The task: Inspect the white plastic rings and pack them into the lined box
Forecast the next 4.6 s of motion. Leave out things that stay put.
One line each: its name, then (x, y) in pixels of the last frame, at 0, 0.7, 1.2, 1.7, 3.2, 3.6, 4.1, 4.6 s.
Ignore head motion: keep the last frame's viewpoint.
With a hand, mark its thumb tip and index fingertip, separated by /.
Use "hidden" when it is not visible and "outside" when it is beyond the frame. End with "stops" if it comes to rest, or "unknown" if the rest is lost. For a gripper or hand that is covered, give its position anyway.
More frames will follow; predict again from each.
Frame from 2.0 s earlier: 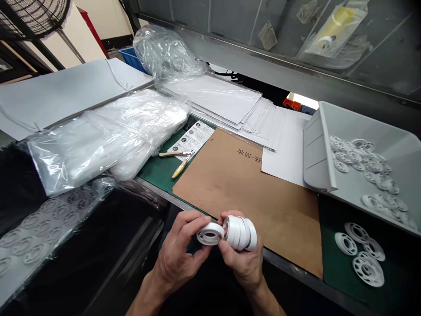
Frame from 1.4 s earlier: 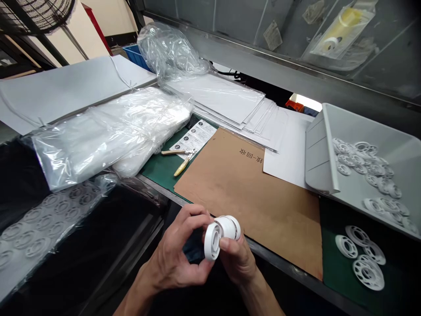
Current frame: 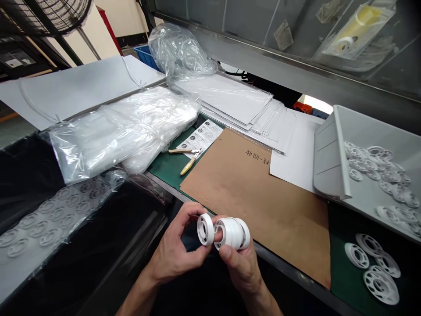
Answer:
white plastic ring: (205, 229) outside (24, 276) (19, 263) stops
stack of white plastic rings: (232, 233) hidden hidden hidden (209, 226) (208, 226) (212, 228) (215, 231)
left hand: (206, 242)/(207, 217) (6, 279)/outside (29, 283)/(20, 282) (2, 271)/outside (188, 239)/(183, 221) (191, 237)/(181, 220) (187, 238)/(180, 220) (189, 245)/(185, 220)

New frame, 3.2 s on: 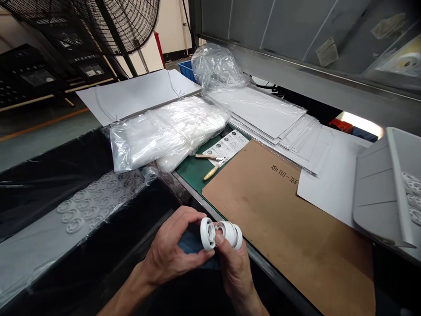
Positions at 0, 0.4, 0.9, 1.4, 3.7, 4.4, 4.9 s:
white plastic ring: (207, 233) (205, 228) (202, 229) (205, 232) (60, 252) hidden hidden
stack of white plastic rings: (230, 235) (228, 235) (233, 238) (236, 242) hidden hidden (225, 235)
left hand: (208, 244)/(207, 224) (211, 242)/(203, 223) (207, 243)/(202, 222) (208, 250)/(207, 223) (61, 234)/(64, 223) unknown
right hand: (216, 237)/(213, 230) (216, 235)/(211, 229) (217, 244)/(214, 235) (218, 253)/(215, 242) unknown

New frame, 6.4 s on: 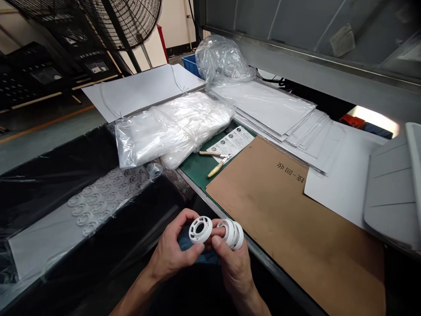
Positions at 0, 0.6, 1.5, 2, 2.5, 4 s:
white plastic ring: (200, 230) (202, 231) (51, 242) (86, 252) hidden hidden
stack of white plastic rings: (231, 233) (231, 236) hidden hidden hidden (239, 242)
left hand: (203, 243)/(201, 224) (198, 241)/(201, 219) (57, 246)/(57, 232) (89, 258)/(87, 248) (79, 240)/(77, 232) (215, 257)/(215, 236)
right hand: (213, 239)/(207, 237) (209, 245)/(208, 246) unknown

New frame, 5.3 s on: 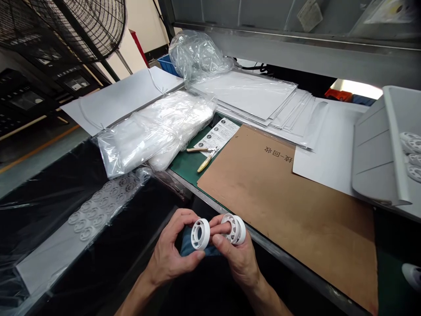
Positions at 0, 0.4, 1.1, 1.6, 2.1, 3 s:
white plastic ring: (200, 234) (199, 236) (82, 252) (77, 261) (84, 261) (92, 259)
stack of white plastic rings: (234, 229) (231, 231) (170, 228) (125, 225) (107, 228) (110, 231)
left hand: (204, 249)/(202, 224) (195, 238)/(196, 224) (80, 254)/(70, 242) (76, 262)/(68, 252) (81, 262)/(78, 251) (93, 256)/(81, 244)
right hand: (213, 239)/(208, 237) (207, 249)/(208, 244) unknown

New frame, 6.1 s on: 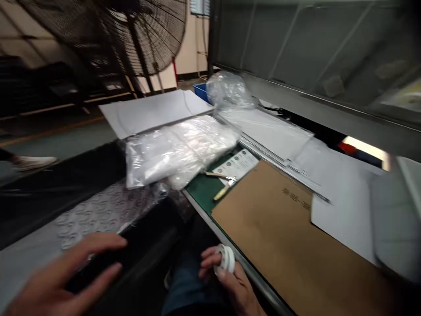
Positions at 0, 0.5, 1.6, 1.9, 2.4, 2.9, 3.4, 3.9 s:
white plastic ring: hidden (233, 270) (216, 261) (213, 260) (209, 264) (209, 264) stops
stack of white plastic rings: (225, 261) (251, 268) (243, 268) (243, 270) (249, 272) (246, 271) (241, 271) (239, 275)
right hand: (221, 275)/(206, 271) (227, 296)/(220, 275) (224, 267)/(220, 295) (225, 269)/(218, 291) (228, 274)/(220, 285) (219, 274)/(216, 279) (215, 276)/(211, 285) (213, 280)/(207, 288)

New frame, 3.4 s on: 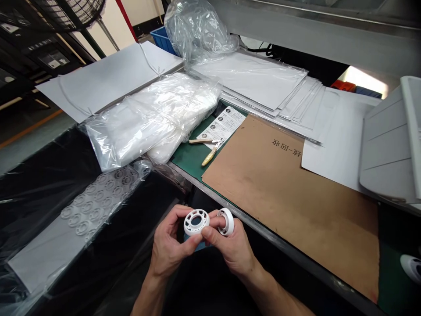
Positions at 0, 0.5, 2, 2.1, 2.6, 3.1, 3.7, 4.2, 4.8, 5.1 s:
stack of white plastic rings: (226, 221) (223, 225) (218, 220) (218, 221) (219, 222) stops
left hand: (203, 233)/(197, 219) (196, 234)/(196, 222) (196, 225)/(193, 217) (194, 226)/(192, 217) (196, 225)/(194, 218) (197, 226)/(195, 219) (201, 238)/(197, 220) (206, 234)/(202, 210) (206, 231)/(202, 209) (206, 233)/(200, 207)
right hand: (201, 231)/(200, 238) (198, 234)/(195, 241) (206, 213)/(193, 221) (204, 215)/(192, 220) (200, 220)/(189, 225) (202, 219)/(189, 225) (209, 214)/(194, 227) (207, 216)/(194, 227) (207, 215)/(195, 224) (207, 215)/(195, 224)

